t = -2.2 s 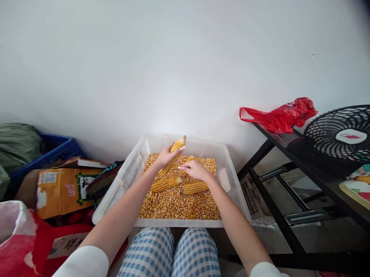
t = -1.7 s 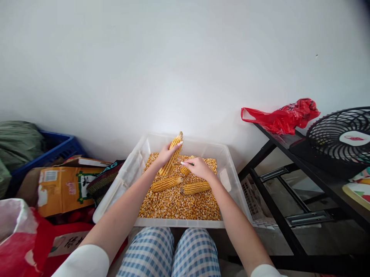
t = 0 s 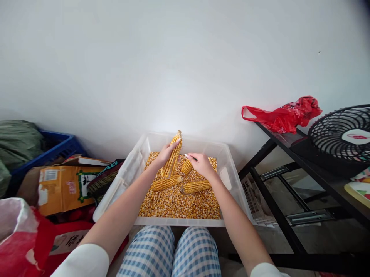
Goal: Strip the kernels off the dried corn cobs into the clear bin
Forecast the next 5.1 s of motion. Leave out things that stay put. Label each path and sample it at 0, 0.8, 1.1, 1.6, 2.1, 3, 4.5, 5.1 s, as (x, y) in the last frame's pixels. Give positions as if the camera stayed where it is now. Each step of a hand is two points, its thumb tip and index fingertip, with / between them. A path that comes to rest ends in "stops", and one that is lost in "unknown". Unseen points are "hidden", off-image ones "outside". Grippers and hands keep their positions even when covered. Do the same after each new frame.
left hand: (179, 142)/(180, 148) (179, 144)/(179, 147) (177, 143)/(179, 150) (179, 146)/(181, 152) (184, 152)/(184, 151) (182, 148)/(182, 151) (184, 150)/(183, 150) (180, 144)/(181, 152)
right hand: (188, 156)/(184, 156) (185, 158)/(182, 160) (184, 160)/(181, 161) (184, 161)/(181, 162) (184, 165)/(182, 168) (187, 161)/(185, 166) (185, 164)/(184, 169) (187, 158)/(184, 161)

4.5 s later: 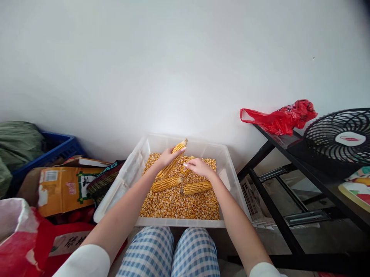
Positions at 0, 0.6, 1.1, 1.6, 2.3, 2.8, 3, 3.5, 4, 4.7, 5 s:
left hand: (183, 151)/(183, 152) (179, 146)/(180, 153) (181, 146)/(182, 150) (184, 154)/(182, 154) (185, 164)/(181, 164) (184, 152)/(183, 154) (182, 149)/(182, 154) (184, 151)/(184, 153) (188, 162)/(184, 160) (179, 146)/(182, 152) (179, 146)/(181, 152)
right hand: (184, 165)/(184, 170) (187, 159)/(183, 162) (186, 160)/(183, 163) (185, 164)/(188, 171) (187, 169)/(192, 175) (186, 166)/(186, 170) (189, 162)/(187, 165) (186, 163)/(185, 167) (181, 173)/(185, 177) (189, 157)/(185, 160) (188, 158)/(185, 162)

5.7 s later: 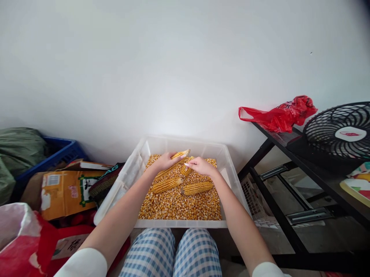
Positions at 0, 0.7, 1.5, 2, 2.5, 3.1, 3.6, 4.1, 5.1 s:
left hand: (183, 159)/(183, 159) (183, 166)/(179, 165) (178, 149)/(180, 155) (178, 148)/(180, 152) (179, 151)/(180, 153) (182, 156)/(180, 159) (183, 161)/(181, 160) (184, 162)/(181, 162) (185, 161)/(182, 164)
right hand: (187, 166)/(186, 170) (187, 171)/(190, 174) (190, 158)/(187, 162) (188, 159)/(185, 163) (184, 161)/(183, 167) (185, 163)/(184, 167) (185, 167)/(184, 170) (187, 168)/(186, 172) (183, 169)/(182, 173)

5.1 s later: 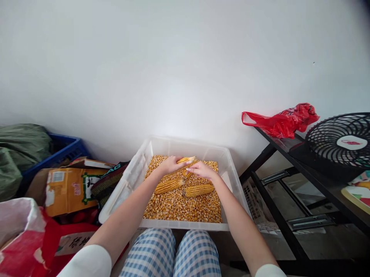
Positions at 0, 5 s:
large dried corn cob: (179, 165) (188, 158)
left hand: (188, 163)/(185, 165) (190, 145)/(191, 145)

